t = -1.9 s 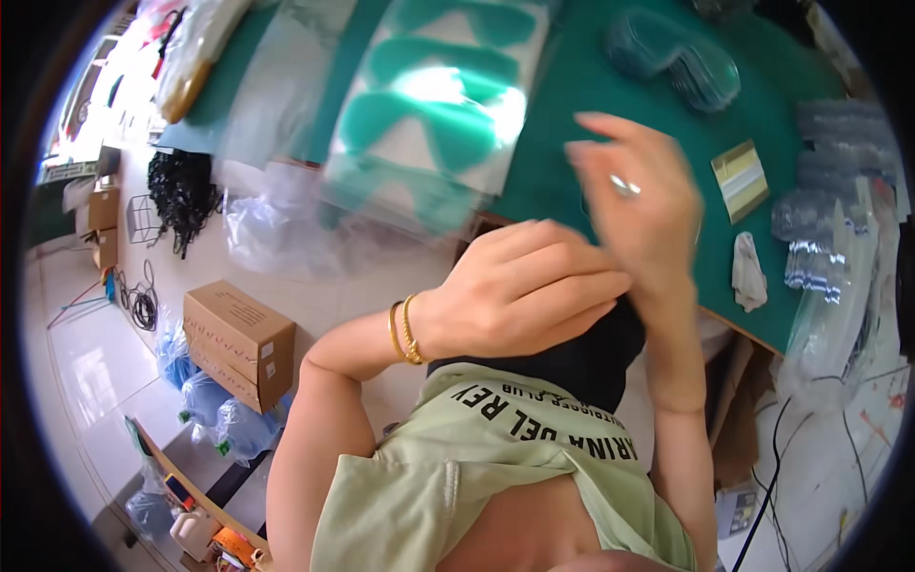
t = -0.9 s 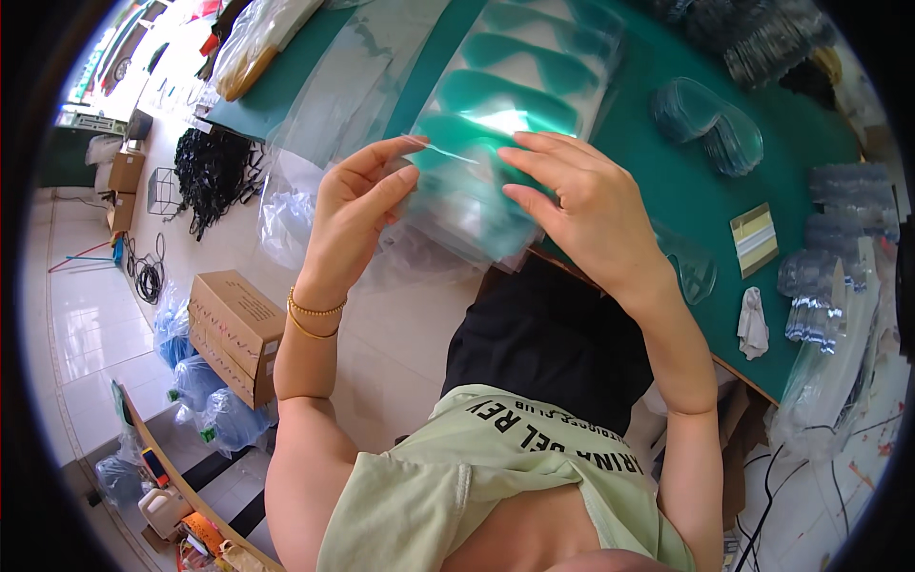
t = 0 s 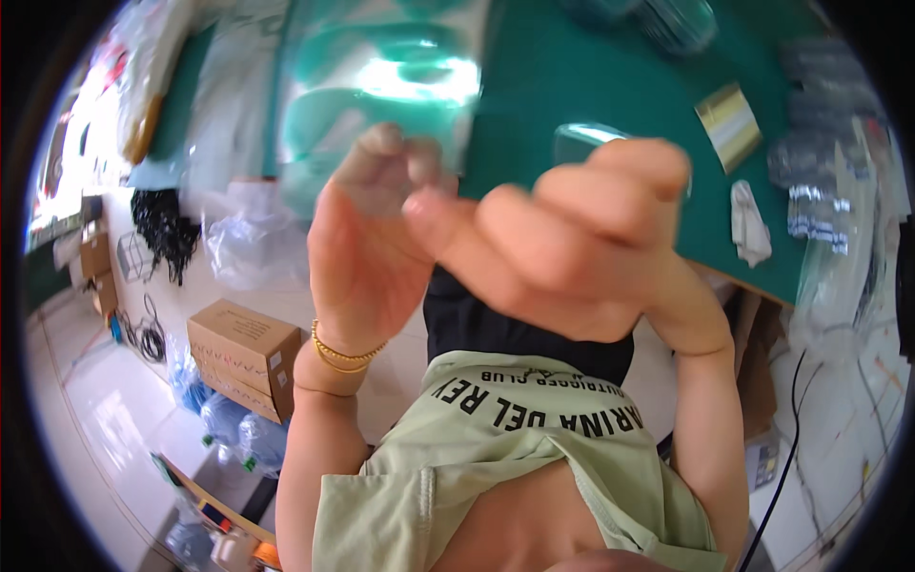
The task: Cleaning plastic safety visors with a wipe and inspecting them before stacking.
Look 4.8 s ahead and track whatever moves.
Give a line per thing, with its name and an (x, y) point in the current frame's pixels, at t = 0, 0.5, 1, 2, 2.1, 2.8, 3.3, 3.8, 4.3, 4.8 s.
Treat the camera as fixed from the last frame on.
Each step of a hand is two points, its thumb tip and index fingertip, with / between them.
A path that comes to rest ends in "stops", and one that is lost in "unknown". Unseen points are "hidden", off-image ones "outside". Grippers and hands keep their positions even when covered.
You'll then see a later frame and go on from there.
yellow and white scraper card: (729, 126) (729, 126) (729, 126) (729, 126) (729, 126) (729, 126) (730, 120) (743, 132) (717, 193) (699, 173)
visor-shaped protective film: (407, 172) (647, 296) (626, 170) (625, 167) (625, 167) (624, 165) (632, 163) (637, 158) (636, 159) (629, 159)
left hand: (327, 182)/(392, 133) (587, 276)/(578, 251) (560, 164)/(553, 129) (556, 156)/(541, 105) (556, 157)/(542, 105) (555, 155)/(541, 98) (556, 155)/(546, 100) (560, 151)/(550, 97) (556, 150)/(548, 97) (550, 143)/(541, 92)
right hand: (478, 207)/(435, 198) (740, 272)/(717, 265) (701, 187)/(697, 194) (693, 190)/(694, 200) (693, 190)/(694, 200) (692, 188)/(693, 200) (729, 159)/(724, 140) (737, 130)/(761, 100) (716, 201)/(738, 175) (701, 180)/(717, 154)

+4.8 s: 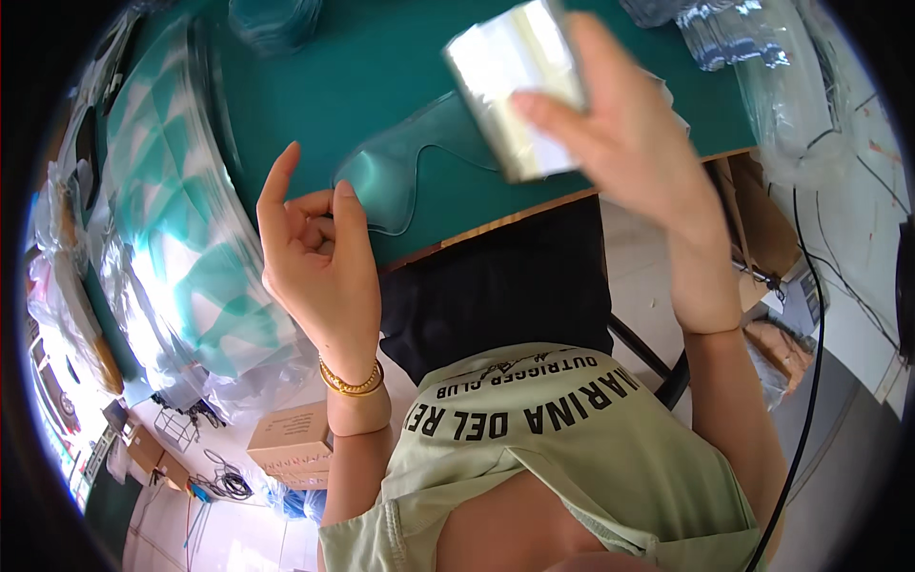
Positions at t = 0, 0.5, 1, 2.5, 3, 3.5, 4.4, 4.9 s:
white wiping cloth: (663, 97) (663, 97) (663, 97) (663, 97) (663, 97) (663, 97) (663, 97) (627, 96)
clear plastic visor: (417, 147) (417, 147) (417, 147) (417, 147) (446, 138) outside outside hidden
clear plastic visor: hidden hidden hidden hidden outside outside outside (453, 135)
yellow and white scraper card: (518, 90) (463, 120) (506, 84) (489, 71) outside stops
visor-shaped protective film: (415, 147) (390, 172) (407, 156) (404, 170) (447, 141) outside outside hidden
left hand: (340, 190)/(298, 152) (341, 191)/(298, 154) (358, 177)/(287, 138) (328, 268)/(295, 213) (414, 170)/(393, 130) outside (288, 259)/(261, 216) (411, 231)/(341, 148)
right hand: (521, 99)/(532, 47) (472, 146)/(490, 91) (505, 69)/(545, 41) (549, 74)/(517, 4) outside (750, 9)/outside (701, 4)/outside (635, 85)/(640, 61)

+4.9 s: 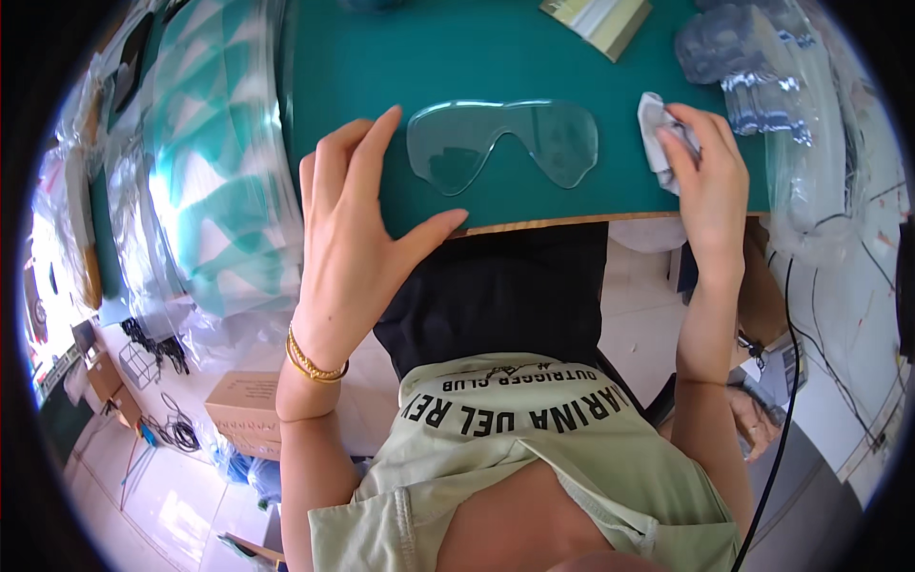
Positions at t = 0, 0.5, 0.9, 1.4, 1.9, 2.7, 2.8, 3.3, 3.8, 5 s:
white wiping cloth: (662, 139) (420, 180) (415, 190) (455, 169) (519, 153) (696, 133) stops
clear plastic visor: (503, 133) (480, 134) (482, 140) (420, 161) (460, 144) (492, 141) stops
visor-shaped protective film: hidden hidden hidden hidden hidden (195, 198) (179, 187) (179, 197) outside (496, 144)
left hand: (440, 212)/(400, 116) (441, 213)/(407, 134) (429, 219)/(410, 132) (433, 214)/(408, 134) (437, 208)/(399, 134) (180, 207)/(171, 190) (174, 208)/(173, 194) (163, 203)/(175, 182) (169, 201)/(137, 189) (416, 179)/(379, 127)
right hand: (672, 131)/(681, 110) (454, 194)/(442, 181) (441, 187)/(445, 180) (472, 131)/(485, 127) (546, 129)/(557, 123) (195, 181)/(188, 166) (185, 176)/(179, 162) (176, 179)/(160, 163) unknown

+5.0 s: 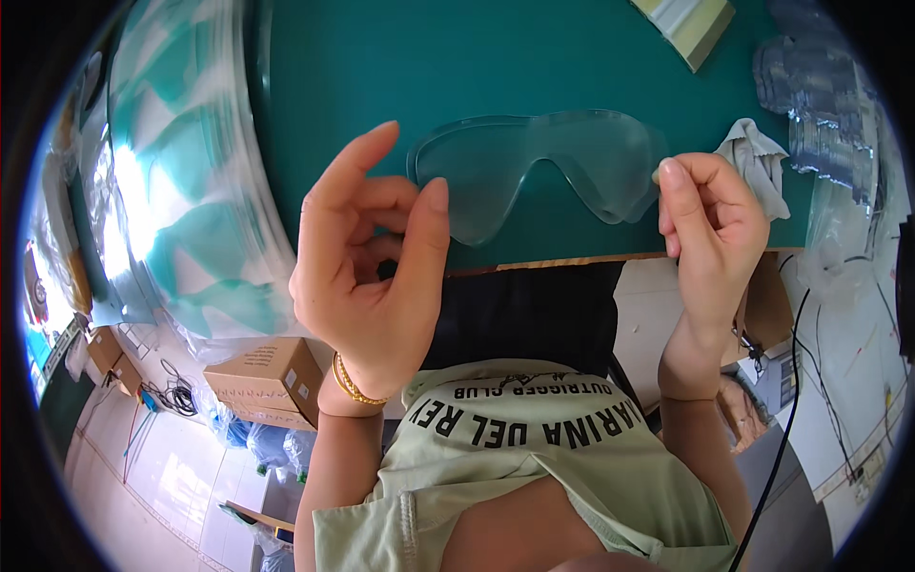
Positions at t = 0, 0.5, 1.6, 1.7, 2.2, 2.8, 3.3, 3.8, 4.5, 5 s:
clear plastic visor: (536, 147) (536, 147) (536, 147) (536, 147) (536, 147) (536, 147) (536, 147) (536, 147) (536, 147) (566, 139)
yellow and white scraper card: (686, 26) (686, 26) (686, 26) (686, 26) (697, 24) (713, 165) (658, 141) (603, 103) (403, 180) outside
visor-shaped protective film: (540, 157) (533, 156) (530, 156) (531, 153) (533, 141) (537, 146) (570, 178) (490, 163) (571, 142) (569, 145)
left hand: (434, 196)/(385, 128) (422, 182)/(364, 123) (422, 178)/(364, 117) (422, 179)/(371, 117) (421, 168)/(373, 105) (420, 167)/(374, 107) (552, 207)/(414, 27) (413, 188)/(339, 110) (350, 221)/(300, 151) (516, 191)/(513, 123)
right hand: (670, 163)/(660, 175) (654, 164)/(651, 183) (651, 163)/(651, 181) (700, 126)/(696, 149) outside (704, 165)/(738, 118) (655, 157)/(680, 114) (613, 120)/(660, 85) (423, 237)/(462, 164) (738, 50)/(739, 25)

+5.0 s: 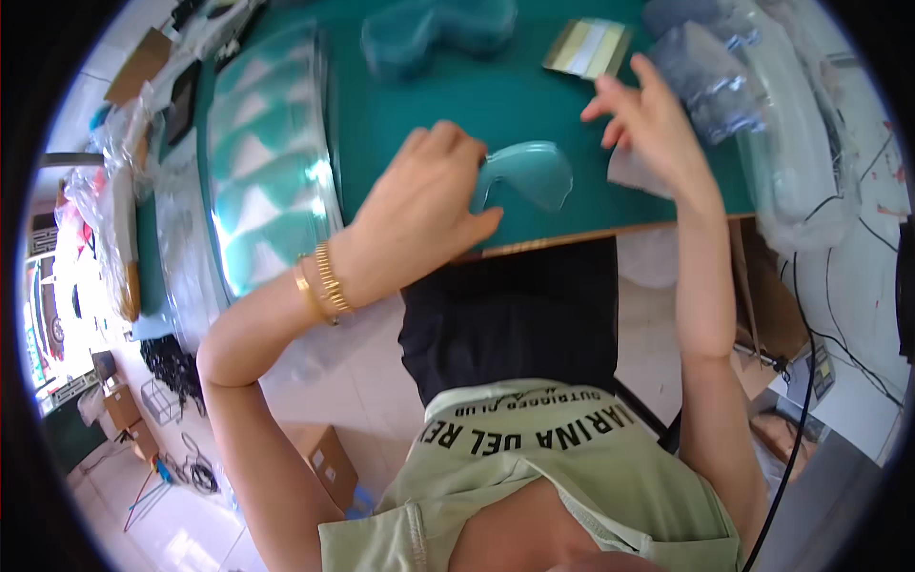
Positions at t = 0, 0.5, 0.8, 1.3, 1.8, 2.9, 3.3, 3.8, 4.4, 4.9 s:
white wiping cloth: (635, 169) (635, 169) (635, 169) (635, 169) (643, 152) (538, 234) (525, 292) (586, 290) (667, 240) (443, 189)
clear plastic visor: (515, 169) (479, 8) (434, 19) stops
clear plastic visor: hidden (707, 63) (724, 69) (472, 170) (472, 170) (472, 170) (472, 170) (472, 170) (474, 173) (436, 201)
visor-shaped protective film: (515, 169) (481, 7) (440, 9) (440, 9) (440, 9) hidden hidden hidden hidden hidden
left hand: (488, 202)/(479, 161) (454, 16)/outside (389, 35)/outside (406, 222)/(407, 188) (506, 246)/(526, 229) (482, 229)/(495, 229) (498, 242)/(508, 236) (550, 289)/(539, 276) (449, 232)/(403, 174) (448, 246)/(413, 183)
right hand: (601, 75)/(618, 59) (740, 76)/(729, 51) (762, 74)/(757, 45) (583, 157)/(584, 139) (645, 147)/(667, 139) (617, 205)/(627, 148) (540, 280)/(535, 183) (574, 315)/(567, 225) (694, 205)/(682, 220) (468, 196)/(463, 187)

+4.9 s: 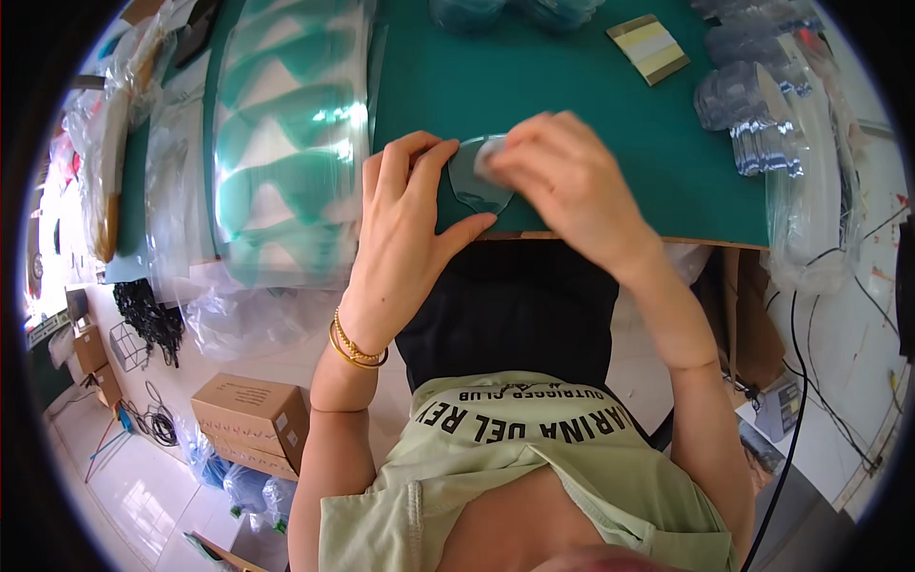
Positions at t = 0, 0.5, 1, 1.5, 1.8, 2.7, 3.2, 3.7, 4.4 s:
white wiping cloth: (490, 157) (486, 173) (480, 150) (573, 148) (560, 158) (705, 204) stops
clear plastic visor: (479, 169) (475, 164) (478, 177) (522, 160) (516, 157) (518, 175) stops
visor-shaped protective film: hidden hidden hidden hidden hidden (263, 245) (264, 257) (282, 253) (292, 329)
left hand: (480, 221)/(457, 144) (481, 220)/(461, 146) (475, 217)/(452, 145) (477, 216)/(450, 146) (477, 211)/(453, 145) (326, 297)/(325, 283) (243, 283)/(259, 265) (246, 290)/(263, 281) (252, 424)/(281, 353)
right hand: (514, 171)/(512, 161) (498, 184)/(507, 171) (492, 162)/(505, 153) (564, 153)/(580, 150) (564, 163)/(580, 158) (321, 243)/(276, 198) (307, 280)/(258, 235) (248, 235)/(263, 220) (367, 339)/(356, 350)

